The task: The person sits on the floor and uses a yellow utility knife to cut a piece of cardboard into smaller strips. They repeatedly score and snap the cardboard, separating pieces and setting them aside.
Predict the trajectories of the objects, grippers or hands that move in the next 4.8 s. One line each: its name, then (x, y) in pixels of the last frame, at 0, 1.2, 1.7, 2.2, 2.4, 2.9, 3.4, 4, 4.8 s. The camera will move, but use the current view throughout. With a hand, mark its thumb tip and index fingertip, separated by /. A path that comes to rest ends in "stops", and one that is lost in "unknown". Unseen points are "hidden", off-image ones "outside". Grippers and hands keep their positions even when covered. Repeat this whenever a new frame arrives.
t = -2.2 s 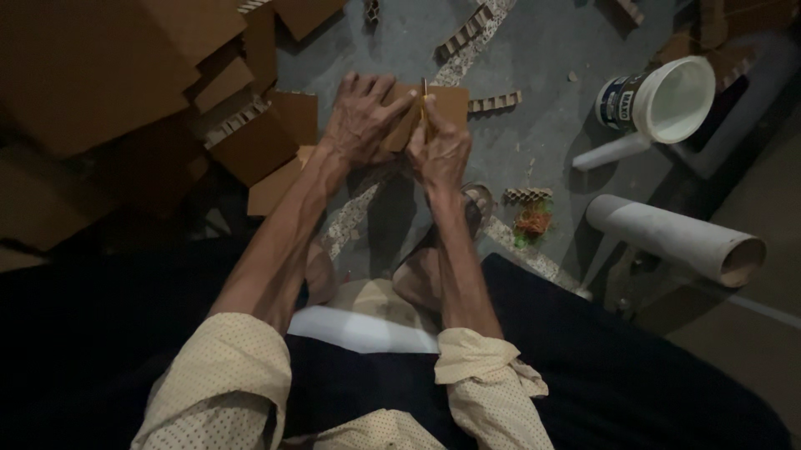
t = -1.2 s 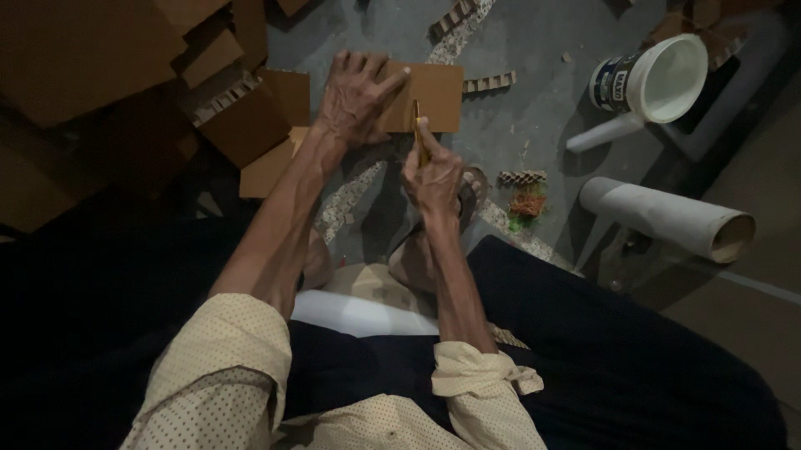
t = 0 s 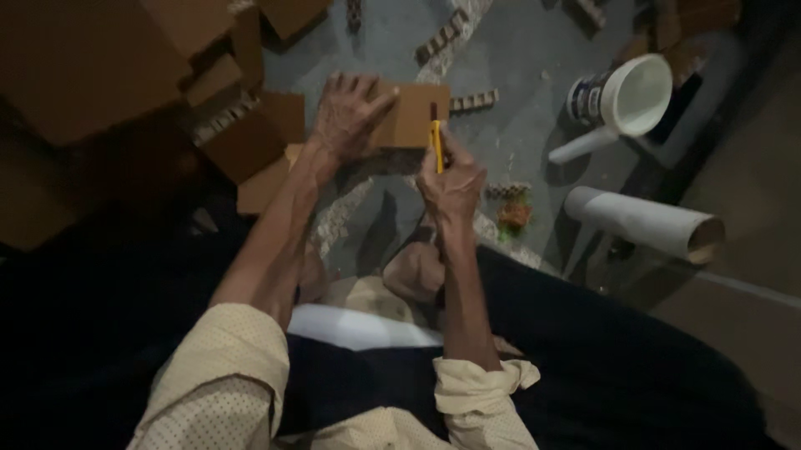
yellow utility knife: (437, 141) (412, 111) (409, 151) (406, 177) (410, 191) (467, 198) (476, 176) (459, 181) (518, 172)
rectangular honeycomb cardboard piece: (394, 116) (394, 118) (396, 118) (396, 113) (390, 114) (415, 136) (379, 164) (385, 181) (411, 176)
left hand: (373, 143)/(393, 95) (372, 156)/(394, 96) (376, 153)/(396, 95) (375, 154)/(394, 96) (371, 156)/(393, 88) (416, 156)/(409, 91) (414, 141)/(393, 130) (419, 168)/(415, 128) (424, 159)/(420, 124)
right hand: (431, 157)/(442, 135) (418, 112)/(410, 103) (419, 144)/(405, 152) (390, 193)/(386, 188) (409, 200)/(418, 184) (478, 147)/(461, 160) (452, 150)/(445, 154) (436, 147)/(438, 156) (522, 151)/(494, 162)

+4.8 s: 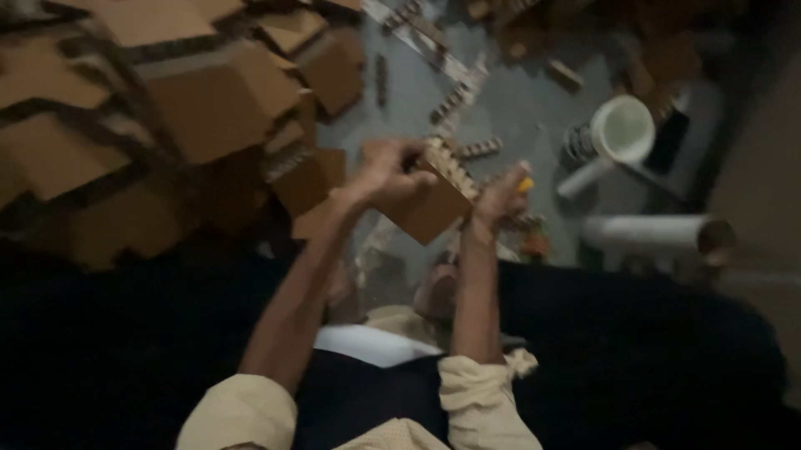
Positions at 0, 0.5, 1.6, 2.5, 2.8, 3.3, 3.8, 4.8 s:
yellow utility knife: (523, 186) (471, 180) (485, 101) (397, 151) (399, 151) (394, 141) (394, 141) (409, 205)
rectangular honeycomb cardboard piece: (425, 194) outside (123, 117) stops
rectangular honeycomb cardboard piece: (416, 154) (416, 154) (416, 154) (392, 155) stops
left hand: (433, 175)/(429, 148) outside (336, 132)/(332, 137) (378, 178)/(380, 132) (379, 184)/(382, 133) (375, 184)/(381, 131) (374, 177)/(381, 131) (377, 183)/(387, 132)
right hand: (524, 167)/(501, 179) (516, 149)/(497, 150) (463, 71)/(477, 61) (400, 158)/(403, 141) (401, 160)/(404, 142) (396, 147)/(396, 141) (397, 132)/(391, 156) (411, 210)/(414, 189)

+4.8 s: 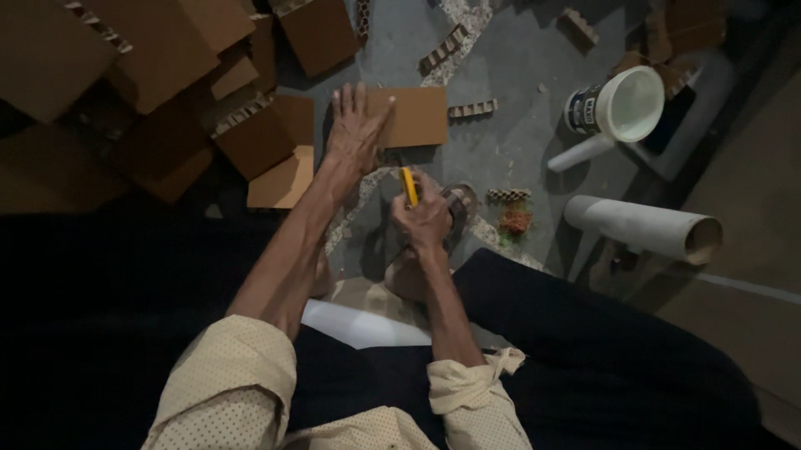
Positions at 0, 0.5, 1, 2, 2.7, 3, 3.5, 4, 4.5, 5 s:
yellow utility knife: (409, 186) (415, 138) (414, 138) (413, 128) (410, 124) (410, 140) (410, 163) (412, 177) (423, 158) (411, 129)
left hand: (373, 156)/(390, 98) (377, 163)/(397, 108) (375, 162)/(399, 107) (375, 165)/(399, 106) (379, 171)/(397, 103) (383, 170)/(396, 104) (380, 164)/(395, 101) (378, 157)/(393, 103) (377, 157)/(393, 104) (375, 165)/(393, 110)
right hand: (410, 192)/(416, 169) (414, 143)/(420, 115) (414, 144)/(422, 117) (416, 141)/(420, 112) (415, 129)/(416, 108) (415, 147)/(412, 123) (413, 169)/(411, 145) (414, 175)/(408, 169) (423, 172)/(427, 149) (413, 140)/(421, 113)

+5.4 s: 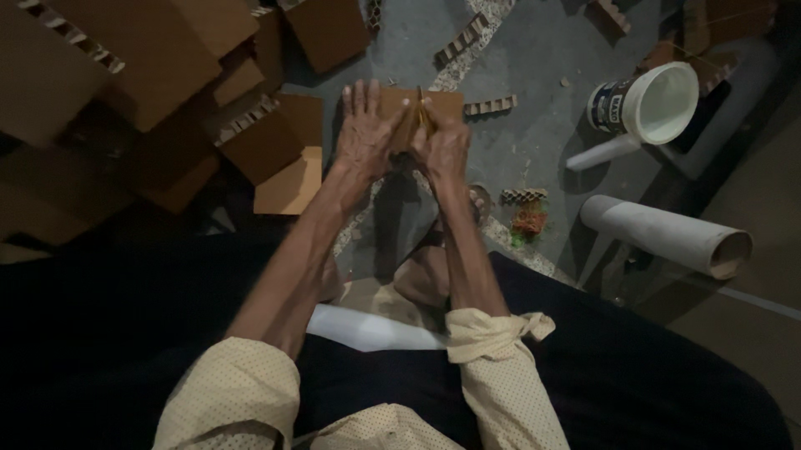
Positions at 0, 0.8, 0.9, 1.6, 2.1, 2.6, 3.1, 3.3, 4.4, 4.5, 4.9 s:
yellow utility knife: (423, 119) (419, 162) (422, 157) (414, 168) (433, 249) stops
rectangular honeycomb cardboard piece: (404, 120) (402, 120) (405, 115) (400, 110) (432, 136) (444, 190) (431, 182) (432, 187) (334, 52) (225, 18) (82, 47)
left hand: (388, 161)/(407, 101) (390, 163)/(403, 96) (389, 163)/(404, 95) (391, 155)/(401, 94) (418, 180)/(427, 95) (463, 188)/(457, 150) (453, 164)/(442, 162) (462, 191)/(466, 170) (306, 71)/(302, 6) (180, 4)/outside outside
right hand: (424, 119)/(427, 101) (426, 158)/(418, 148) (427, 167)/(420, 156) (409, 175)/(412, 178) (504, 146)/(502, 133) (510, 160)/(483, 152) (483, 175)/(484, 149) (476, 172)/(480, 152) (501, 143)/(557, 96) (500, 143)/(534, 110) (457, 166)/(472, 160)

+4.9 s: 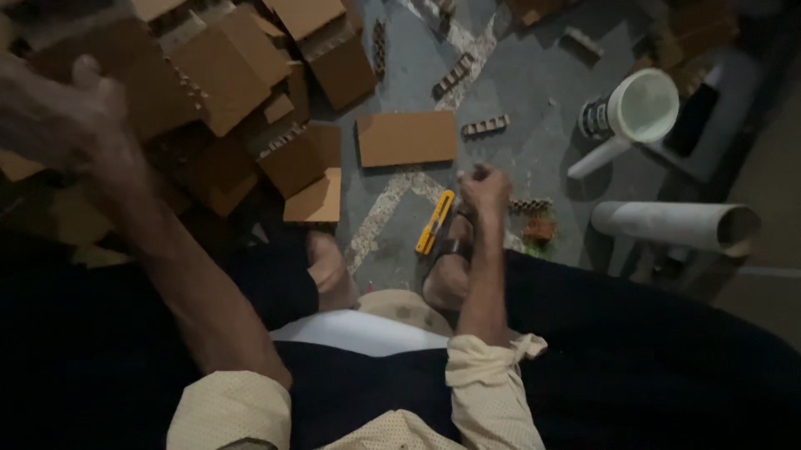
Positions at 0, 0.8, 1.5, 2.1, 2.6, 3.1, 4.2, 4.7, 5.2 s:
yellow utility knife: (434, 222) (480, 148) (424, 89) (423, 92) (428, 117) (445, 162) (436, 116) (436, 116) (430, 108)
left hand: (68, 53)/(2, 50) (403, 154)/(406, 104) (403, 150)/(409, 100) (401, 154)/(407, 103) (410, 149)/(406, 97) (396, 147)/(417, 105) (396, 157)/(419, 113) (396, 159)/(419, 113) (404, 162)/(417, 112)
right hand: (460, 174)/(475, 169) (464, 157)/(476, 155) (429, 111)/(423, 100) (433, 107)/(428, 98) (433, 123)/(428, 142) (438, 177)/(445, 157) (437, 137)/(441, 115) (437, 136)/(440, 113) (431, 125)/(431, 109)

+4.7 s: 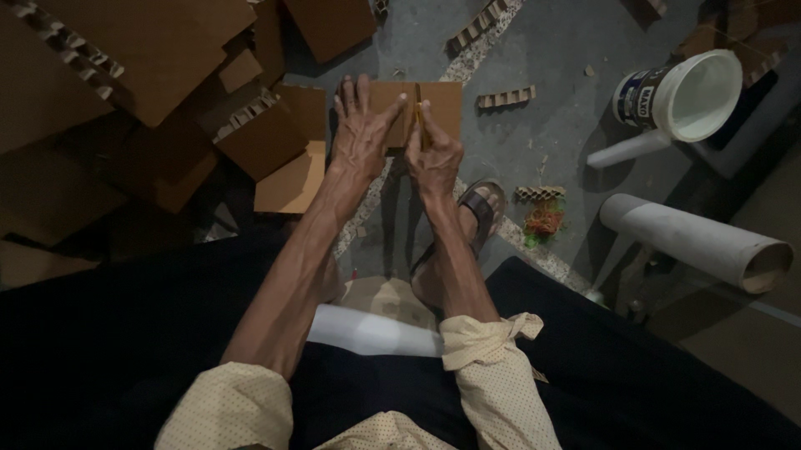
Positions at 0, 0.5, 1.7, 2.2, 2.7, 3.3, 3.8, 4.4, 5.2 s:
yellow utility knife: (419, 124) (415, 116) (413, 134) (415, 156) (423, 175) (423, 125) (420, 115) (417, 107) (416, 164)
left hand: (372, 146)/(403, 94) (381, 149)/(400, 94) (379, 153)/(396, 93) (380, 152)/(397, 89) (375, 142)/(397, 89) (386, 155)/(399, 98) (384, 156)/(400, 98) (380, 151)/(400, 93) (381, 143)/(401, 88)
right hand: (420, 127)/(427, 100) (415, 114)/(416, 95) (415, 137)/(406, 130) (421, 157)/(406, 152) (421, 175)/(423, 152) (421, 125)/(431, 100) (419, 119)/(429, 96) (421, 103)/(415, 94) (424, 149)/(409, 162)

